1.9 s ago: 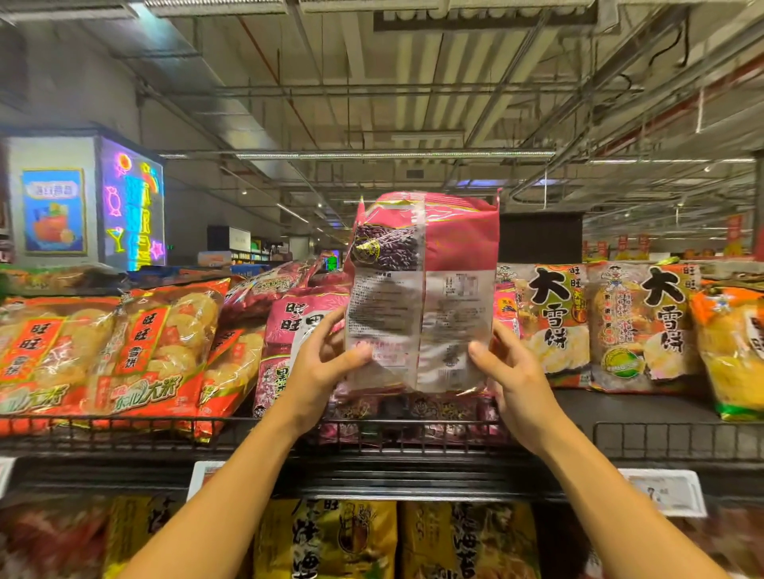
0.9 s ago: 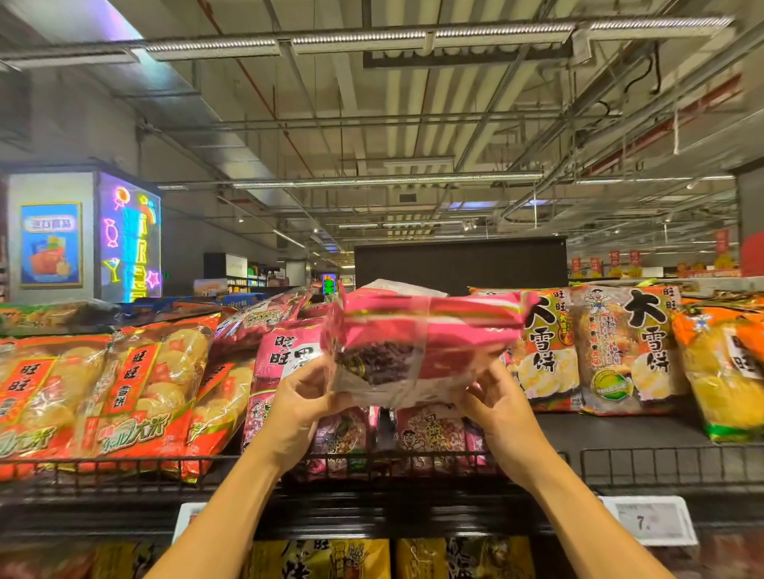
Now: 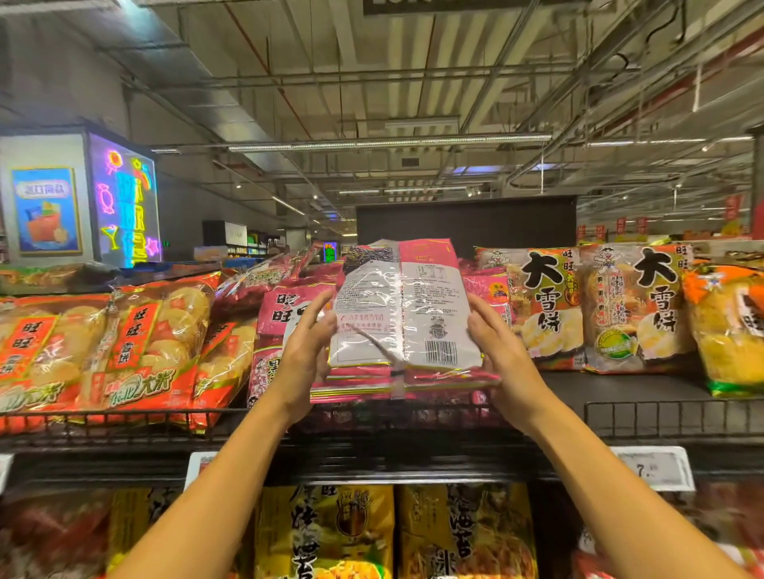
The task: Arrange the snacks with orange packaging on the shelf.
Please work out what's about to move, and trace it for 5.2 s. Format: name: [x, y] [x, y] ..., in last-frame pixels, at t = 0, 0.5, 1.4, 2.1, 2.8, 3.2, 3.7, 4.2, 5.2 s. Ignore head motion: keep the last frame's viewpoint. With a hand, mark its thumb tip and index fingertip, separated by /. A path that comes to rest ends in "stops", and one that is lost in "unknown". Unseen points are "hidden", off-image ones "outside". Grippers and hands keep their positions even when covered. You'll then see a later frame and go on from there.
pink black-rice cracker bag: [400, 313] [401, 317] [405, 294] [419, 236] [357, 273] [385, 283] [430, 294] [445, 311] [451, 333]
left hand: [335, 316]/[342, 290] [335, 316]/[357, 315] [360, 349]/[350, 301] [407, 297]/[399, 269] [337, 312]/[339, 295] [377, 321]/[333, 282] [414, 337]/[395, 296] [434, 358]/[408, 311] [416, 336]/[397, 307]
right hand: [463, 317]/[458, 293] [482, 318]/[463, 298] [459, 344]/[455, 309] [452, 276]/[459, 252] [403, 317]/[446, 268] [487, 301]/[510, 287] [508, 375]/[513, 347] [505, 358]/[496, 341] [502, 319]/[500, 302]

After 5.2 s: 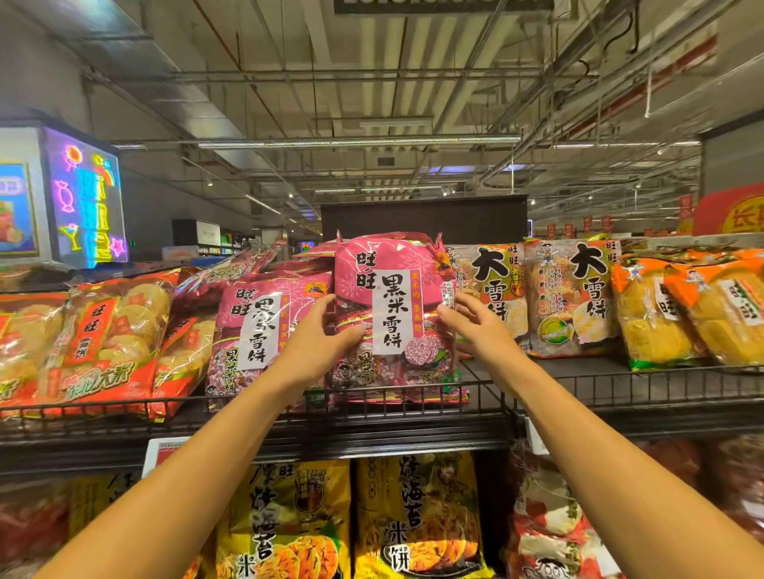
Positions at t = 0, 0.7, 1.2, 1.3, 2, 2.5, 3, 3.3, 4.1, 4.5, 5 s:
pink black-rice cracker bag: [393, 320] [388, 326] [388, 325] [389, 326] [483, 321] stops
orange senbei rice cracker pack: [725, 310] [725, 310] [725, 310] [725, 310] [725, 310] [725, 310] [708, 322] [690, 320] [678, 288] [676, 299] [667, 298]
left hand: [364, 324]/[347, 298] [361, 336]/[344, 315] [364, 336]/[344, 297] [365, 326]/[336, 281] [567, 315]/[551, 276] [664, 321]/[662, 309] [754, 314]/[713, 324] [750, 332]/[698, 318] [714, 307]/[707, 286] [728, 300]/[695, 287] [714, 339]/[680, 293]
right hand: [439, 306]/[442, 293] [426, 320]/[444, 299] [435, 321]/[447, 295] [449, 317]/[457, 290] [691, 330]/[690, 295] outside outside outside outside outside/[753, 295] outside/[756, 287]

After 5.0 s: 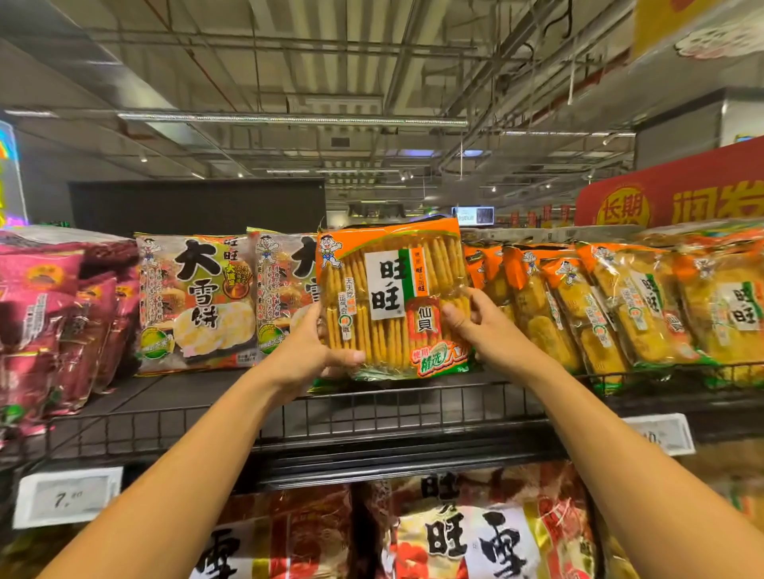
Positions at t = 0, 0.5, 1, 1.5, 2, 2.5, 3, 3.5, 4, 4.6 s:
orange senbei rice cracker pack: [395, 301] [405, 299] [417, 336] [409, 315] [416, 303] [427, 308] [438, 303] [430, 296] [441, 260] [407, 275]
left hand: [365, 356]/[347, 299] [379, 357]/[358, 298] [374, 346]/[382, 313] [371, 344]/[374, 325] [366, 326]/[352, 300] [361, 319]/[357, 292] [358, 319]/[353, 289] [364, 332]/[357, 281] [450, 266]/[451, 259] [396, 298]/[409, 273]
right hand: [442, 306]/[442, 292] [456, 309]/[453, 283] [461, 355]/[460, 312] [462, 335]/[460, 304] [473, 312]/[460, 300] [494, 282]/[469, 281] [506, 284]/[472, 280] [490, 298]/[494, 254] [483, 261]/[462, 246] [479, 280]/[456, 279]

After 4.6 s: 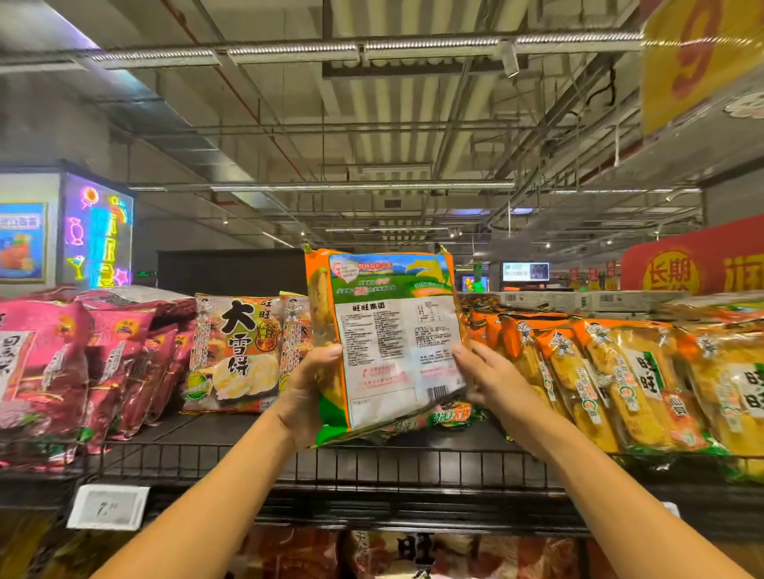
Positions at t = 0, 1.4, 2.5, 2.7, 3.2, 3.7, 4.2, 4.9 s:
orange senbei rice cracker pack: [387, 343] [409, 366] [393, 372] [393, 375] [400, 360] [402, 349] [413, 336] [393, 337]
left hand: [354, 364]/[377, 343] [357, 382]/[367, 367] [338, 359]/[363, 367] [339, 358]/[361, 368] [344, 367]/[355, 347] [343, 371]/[351, 356] [384, 348]/[391, 336] [387, 367]/[395, 335]
right hand: [450, 350]/[440, 346] [450, 396]/[450, 366] [466, 359]/[446, 388] [468, 359]/[445, 388] [459, 371]/[459, 352] [456, 379]/[448, 365] [445, 360]/[462, 340] [451, 352]/[458, 316]

